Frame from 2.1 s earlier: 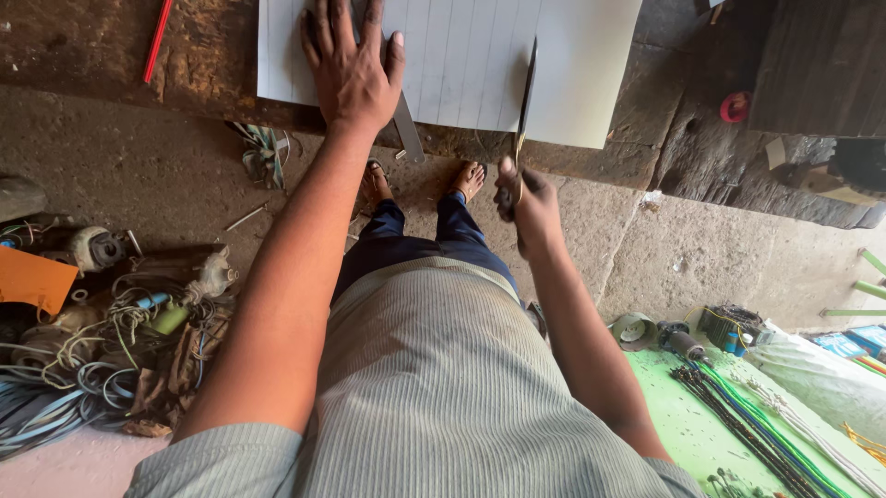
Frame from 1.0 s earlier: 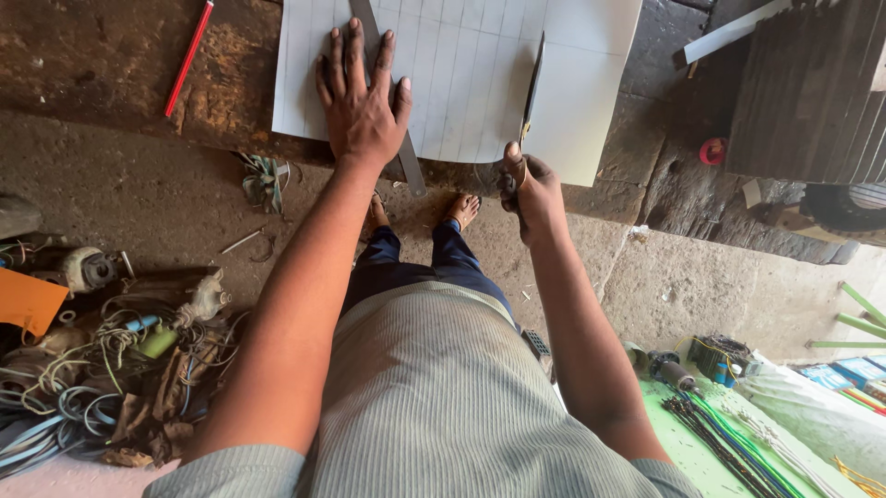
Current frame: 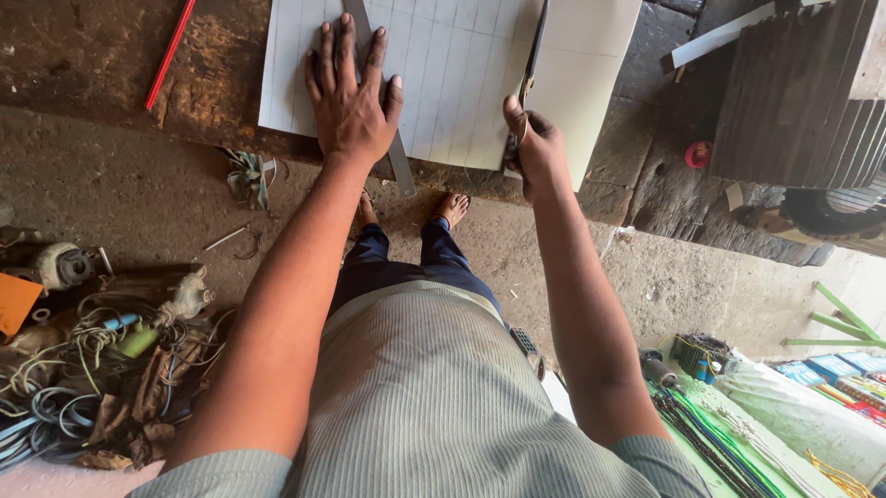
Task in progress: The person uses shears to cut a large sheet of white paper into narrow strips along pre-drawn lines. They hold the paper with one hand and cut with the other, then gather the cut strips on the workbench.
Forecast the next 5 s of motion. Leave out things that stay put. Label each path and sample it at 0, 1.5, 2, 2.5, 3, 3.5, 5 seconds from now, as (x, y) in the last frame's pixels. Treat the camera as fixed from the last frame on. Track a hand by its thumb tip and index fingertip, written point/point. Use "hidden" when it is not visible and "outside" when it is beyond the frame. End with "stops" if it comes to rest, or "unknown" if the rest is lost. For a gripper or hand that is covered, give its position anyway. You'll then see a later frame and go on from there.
brass-handled shears: (526, 86) (541, 27) (547, 15) outside outside (577, 35) (461, 262)
steel ruler: (378, 83) (378, 83) (378, 83) (378, 83) (378, 83) (378, 83) (289, 52)
wide blank white paper piece: hidden hidden hidden hidden hidden (611, 89) (622, 138)
left hand: (395, 75)/(379, 26) (400, 80)/(383, 30) (400, 82)/(383, 30) (402, 82)/(386, 30) (399, 77)/(382, 21) (397, 60)/(381, 4) (417, 55)/outside
right hand: (511, 103)/(506, 129) (521, 35)/(520, 69) (525, 25)/(525, 57) (541, 4)/(545, 42) outside/(538, 22) (548, 50)/(563, 85) (446, 289)/(453, 296)

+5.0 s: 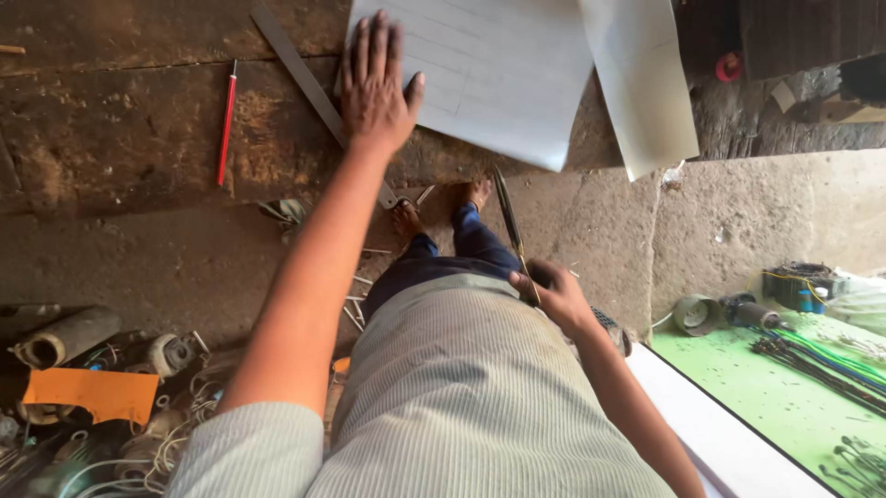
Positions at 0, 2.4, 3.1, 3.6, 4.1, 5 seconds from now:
brass-handled shears: (518, 246) (491, 142) (491, 123) (493, 94) (490, 70) (490, 37)
white lined paper sheet: (478, 69) (418, 31) stops
white lined paper piece: hidden hidden (533, 39) (533, 39) (533, 39) (543, 9)
right hand: (511, 275)/(520, 282) (478, 168)/(483, 188) (474, 144)/(481, 166) (476, 113)/(478, 138) (476, 84)/(480, 104) (471, 54)/(479, 81)

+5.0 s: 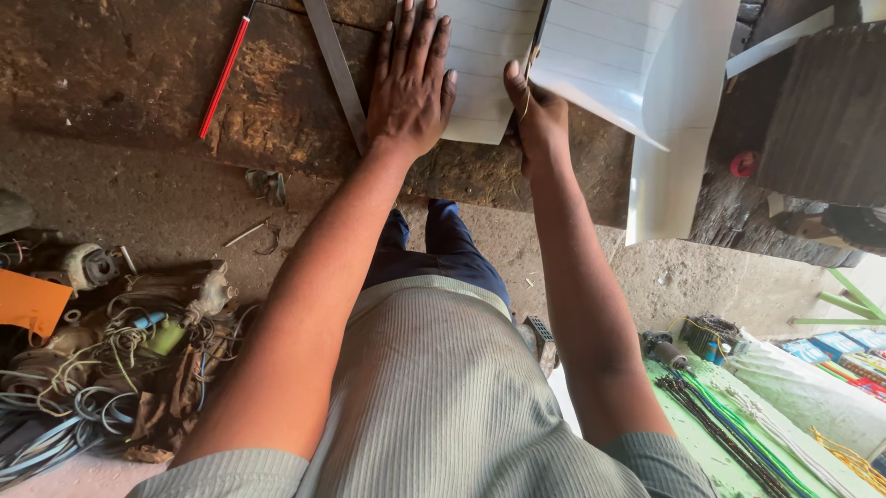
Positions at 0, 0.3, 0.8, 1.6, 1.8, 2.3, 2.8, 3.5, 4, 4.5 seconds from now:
brass-handled shears: (534, 55) (540, 39) (548, 13) outside outside outside (564, 188) (566, 153) (599, 80) (688, 100)
white lined paper sheet: (476, 69) (476, 69) (476, 69) (476, 69) (476, 69) (476, 69) (476, 69) (478, 48) (571, 141) (778, 195)
white lined paper piece: (604, 62) (615, 45) (625, 27) (642, 14) (646, 8) (649, 7) (693, 40) stops
left hand: (451, 69)/(440, 14) (451, 71)/(440, 15) (453, 72)/(441, 16) (455, 72)/(444, 18) (453, 73)/(443, 18) (452, 66)/(440, 11) (431, 44)/outside (417, 103)/(339, 57) (518, 148)/(502, 113) (578, 128)/(560, 80)
right hand: (511, 69)/(508, 95) (514, 50)/(510, 84) (518, 30)/(517, 50) outside/(528, 13) outside/(527, 19) outside/(529, 3) (552, 224)/(557, 228) (548, 194)/(562, 202) (558, 143)/(555, 131) (637, 161)/(627, 150)

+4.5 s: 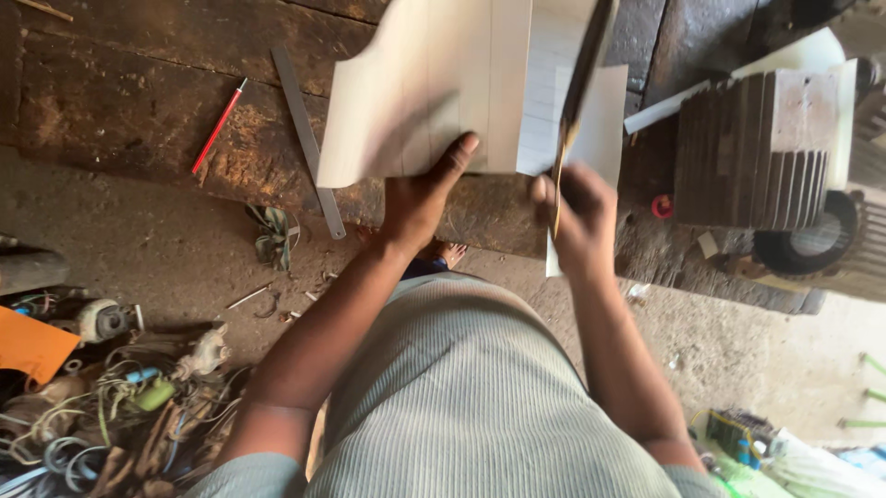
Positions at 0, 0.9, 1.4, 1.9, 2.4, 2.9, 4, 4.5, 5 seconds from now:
brass-handled shears: (566, 136) (518, 227) (527, 220) (539, 214) (547, 209) (561, 199) (553, 210) (543, 219) (552, 205)
white lined paper sheet: (432, 90) (348, 120) (373, 128) (348, 143) (366, 144) (389, 143) (394, 103) (385, 123) (393, 116)
narrow white paper strip: hidden hidden hidden hidden hidden (618, 131) (523, 202) stops
left hand: (469, 152)/(461, 122) (502, 115)/(500, 98) (487, 138)/(481, 128) (505, 162)/(501, 145) (509, 184)/(506, 176) (513, 205)/(513, 191) (497, 117)/(491, 99) (518, 105)/(515, 92) (524, 123)/(519, 109)
right hand: (532, 184)/(532, 181) (495, 290)/(499, 277) (503, 279)/(504, 266) (510, 272)/(510, 259) (516, 261)/(515, 251) (524, 247)/(523, 240) (550, 272)/(523, 246) (525, 276)/(518, 258) (528, 258)/(524, 249)

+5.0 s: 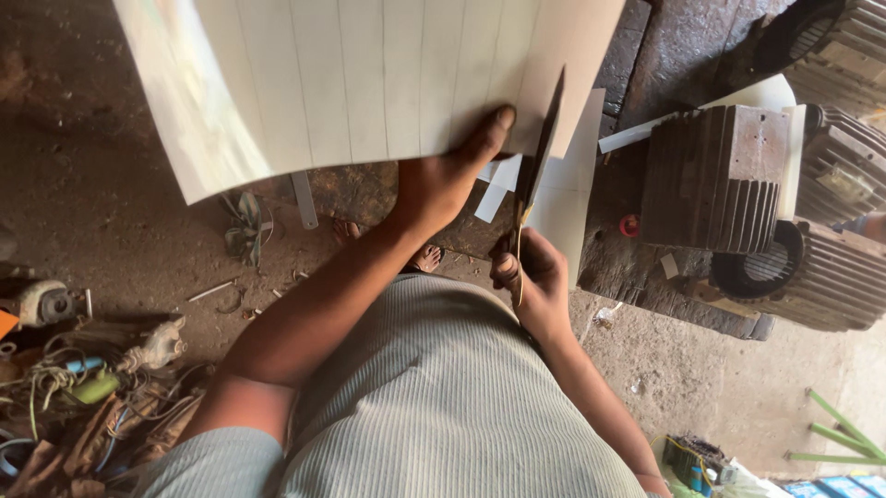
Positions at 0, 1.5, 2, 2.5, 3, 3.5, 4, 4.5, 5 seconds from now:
brass-handled shears: (525, 210) (559, 172) (571, 156) (508, 219) (510, 220) (525, 208) (545, 195) (563, 180) (574, 161)
white lined paper sheet: (367, 76) (418, 84) (398, 81) (384, 76) (387, 74) (410, 78) (438, 85) (439, 95) (443, 95)
left hand: (503, 125)/(498, 112) (513, 178)/(507, 169) (479, 156)/(486, 156) (494, 109)/(489, 88) (502, 108)/(498, 98) (513, 138)/(510, 130) (524, 163)/(520, 148) (527, 183)/(524, 168) (525, 186)/(521, 168)
right hand: (498, 260)/(495, 253) (523, 212)/(517, 213) (541, 194)/(527, 203) (488, 275)/(480, 256) (484, 269)/(487, 265) (491, 250)/(496, 249) (508, 237)/(508, 235) (523, 222)/(519, 225) (538, 191)/(526, 202)

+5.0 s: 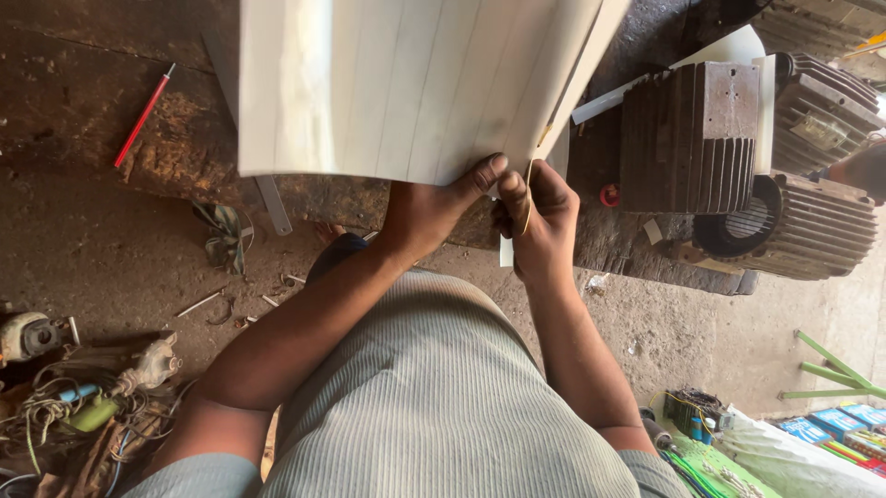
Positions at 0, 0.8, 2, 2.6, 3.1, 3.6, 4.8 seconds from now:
brass-handled shears: (544, 138) (485, 205) (516, 177) (536, 159) (539, 158) (542, 137) (480, 213)
white lined paper sheet: (401, 83) (370, 62) (396, 75) (412, 79) (427, 83) (411, 83) (382, 62)
left hand: (496, 169)/(491, 151) (459, 87)/(457, 70) (491, 137)/(486, 114) (498, 164)/(494, 149) (503, 172)/(497, 159) (473, 167)/(463, 179) (457, 90)/(448, 100)
right hand: (510, 174)/(501, 185) (472, 260)/(464, 245) (486, 228)/(485, 225) (505, 207)/(501, 203) (505, 202)/(498, 196) (507, 180)/(502, 190) (455, 261)/(461, 253)

